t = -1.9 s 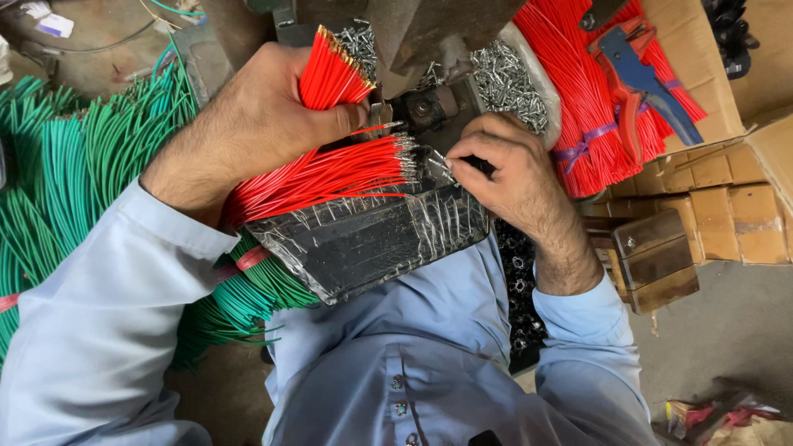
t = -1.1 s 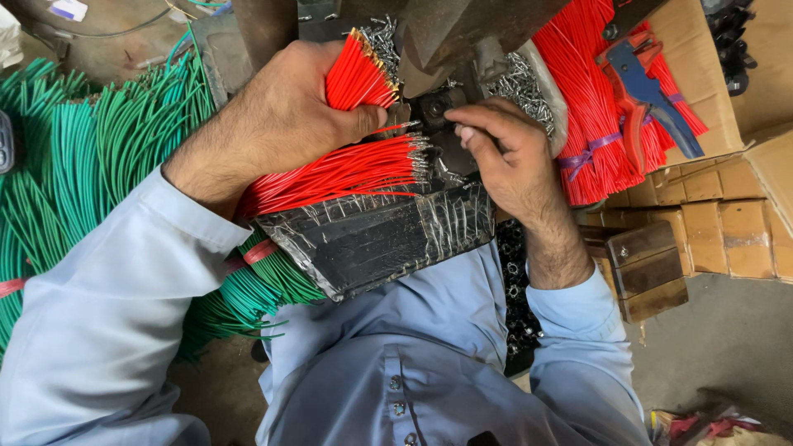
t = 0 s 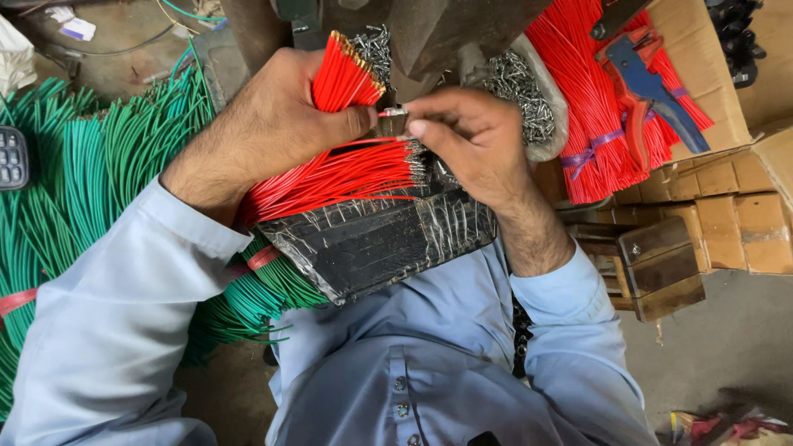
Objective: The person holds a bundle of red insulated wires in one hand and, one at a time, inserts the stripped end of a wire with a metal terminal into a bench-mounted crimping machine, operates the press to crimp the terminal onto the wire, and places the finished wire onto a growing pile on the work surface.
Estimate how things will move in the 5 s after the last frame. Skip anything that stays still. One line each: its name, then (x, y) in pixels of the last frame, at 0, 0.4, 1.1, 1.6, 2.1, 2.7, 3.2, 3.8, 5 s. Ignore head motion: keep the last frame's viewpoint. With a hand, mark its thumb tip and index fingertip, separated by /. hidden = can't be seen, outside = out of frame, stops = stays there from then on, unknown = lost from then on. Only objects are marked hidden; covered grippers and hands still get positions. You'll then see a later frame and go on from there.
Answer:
right hand: (419, 127)/(414, 117) (444, 171)/(449, 158) (415, 108)/(415, 106) (416, 127)/(411, 110) (453, 169)/(453, 161) (422, 109)/(420, 101) (412, 109)/(418, 109) (466, 182)/(464, 165) (427, 109)/(428, 95)

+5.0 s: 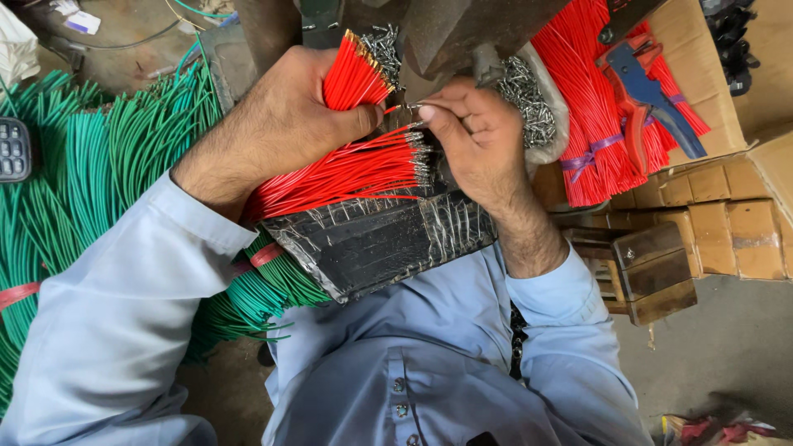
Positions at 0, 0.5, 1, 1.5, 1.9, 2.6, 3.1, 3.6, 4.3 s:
bundle of red wires: (353, 83) (353, 82) (361, 93) (353, 80) (351, 80) (363, 100) (349, 82) (349, 80) (366, 104)
left hand: (375, 117)/(379, 103) (374, 119)/(378, 102) (387, 133)/(376, 116) (382, 119)/(384, 101) (376, 117)/(381, 102) (384, 139)/(377, 118) (377, 122)/(381, 105) (370, 117)/(373, 106) (384, 144)/(373, 120)
right hand: (429, 111)/(431, 97) (418, 109)/(418, 108) (446, 146)/(441, 138) (452, 120)/(448, 112) (417, 106)/(417, 101) (466, 161)/(457, 149) (446, 119)/(443, 109) (415, 108)/(412, 105) (495, 102)/(486, 94)

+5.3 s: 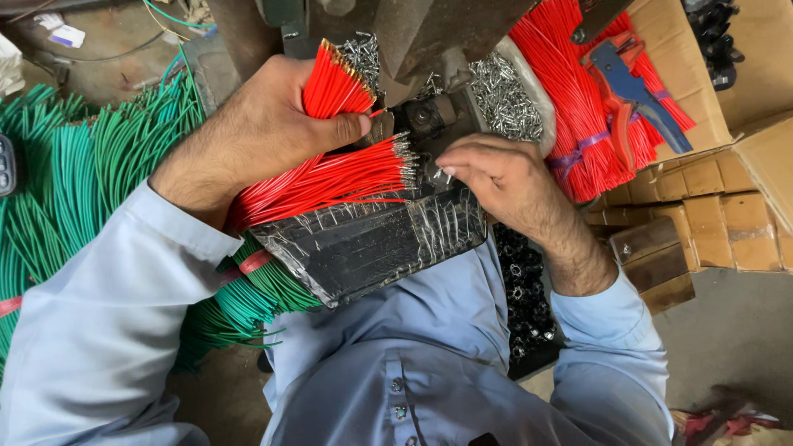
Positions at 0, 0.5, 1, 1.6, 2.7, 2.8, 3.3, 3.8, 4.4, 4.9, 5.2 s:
right hand: (460, 170)/(452, 163) (453, 157)/(449, 147) (454, 110)/(450, 104) (405, 111)/(404, 109) (422, 113)/(415, 104) (410, 110)/(409, 107) (401, 109)/(407, 109) (460, 157)/(455, 138) (418, 111)/(421, 104) (402, 111)/(404, 110) (446, 153)/(436, 144)

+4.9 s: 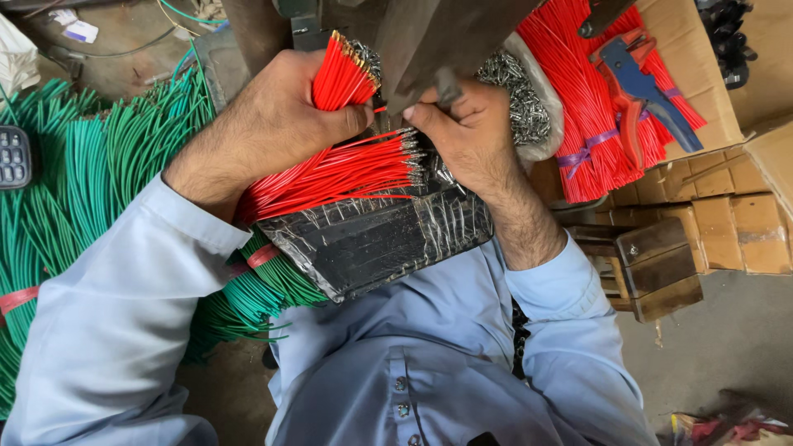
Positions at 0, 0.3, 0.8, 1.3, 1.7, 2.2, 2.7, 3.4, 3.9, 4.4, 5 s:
bundle of red wires: (342, 82) (342, 81) (343, 83) (343, 81) (341, 84) (350, 87) (345, 82) (345, 89) (345, 83) (344, 84) (354, 95)
left hand: (366, 119)/(366, 104) (376, 117)/(371, 111) (378, 120)/(376, 105) (371, 118)/(370, 106) (377, 120)/(371, 107) (379, 126)/(377, 104) (370, 117)/(369, 104) (378, 130)/(370, 114) (380, 122)/(376, 105) (369, 120)/(366, 106) (379, 133)/(370, 109)
right hand: (409, 108)/(411, 107) (453, 151)/(443, 141) (448, 113)/(442, 105) (414, 108)/(416, 107) (418, 122)/(411, 110) (440, 161)/(442, 147) (421, 106)/(419, 104) (426, 134)/(421, 126) (445, 137)/(449, 127) (412, 108)/(413, 108) (460, 150)/(454, 139)

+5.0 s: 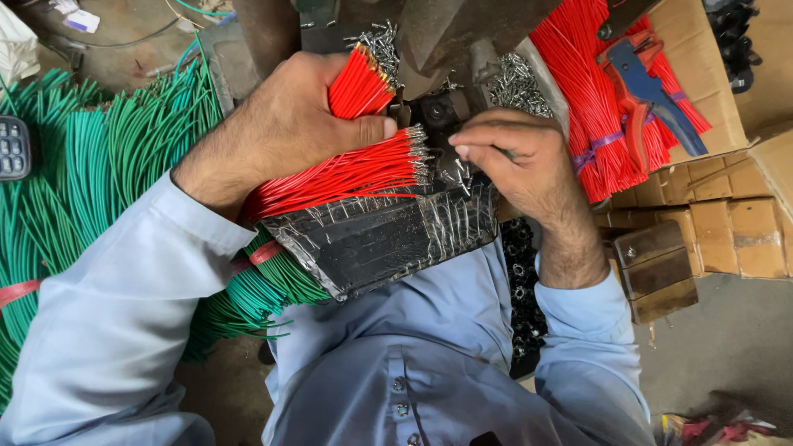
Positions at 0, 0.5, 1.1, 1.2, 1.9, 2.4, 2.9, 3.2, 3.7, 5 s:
bundle of red wires: (359, 92) (348, 80) (349, 79) (347, 78) (354, 82) (350, 78) (345, 80) (360, 92) (351, 83) (347, 77)
left hand: (384, 131)/(375, 106) (383, 117)/(379, 100) (374, 116)/(378, 102) (371, 115)/(374, 105) (383, 119)/(382, 103) (373, 111)/(373, 100) (370, 113)/(369, 101) (385, 130)/(372, 110) (387, 123)/(380, 100) (378, 109)/(373, 100)
right hand: (464, 149)/(459, 138) (459, 113)/(456, 103) (416, 109)/(414, 104) (419, 106)/(419, 108) (454, 164)/(461, 155) (426, 108)/(425, 96) (412, 111)/(412, 105) (465, 161)/(460, 149) (451, 108)/(447, 100) (411, 105)/(411, 99)

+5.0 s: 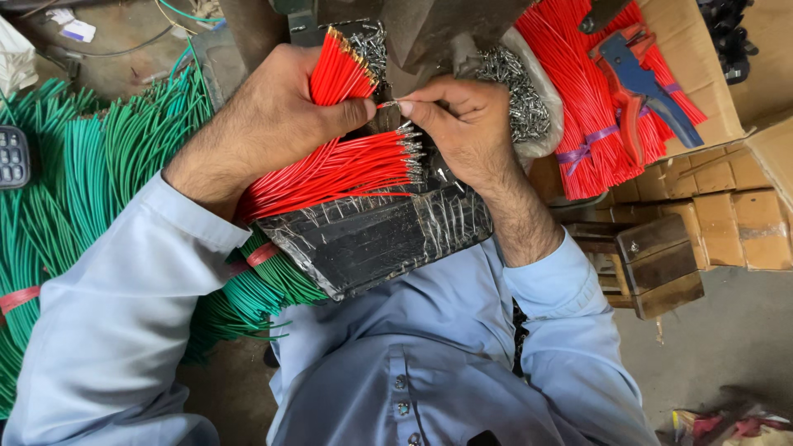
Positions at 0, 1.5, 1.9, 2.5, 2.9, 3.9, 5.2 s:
bundle of red wires: (339, 78) (339, 80) (352, 94) (343, 82) (342, 79) (344, 83) (354, 102)
left hand: (371, 109)/(366, 101) (358, 115)/(363, 105) (377, 130)/(369, 111) (375, 117)/(373, 102) (366, 113)/(369, 103) (378, 121)/(374, 104) (378, 139)/(369, 117)
right hand: (406, 105)/(405, 98) (411, 105)/(414, 104) (446, 157)/(439, 144) (446, 109)/(439, 102) (411, 104)/(413, 102) (461, 158)/(459, 148) (470, 118)/(464, 107)

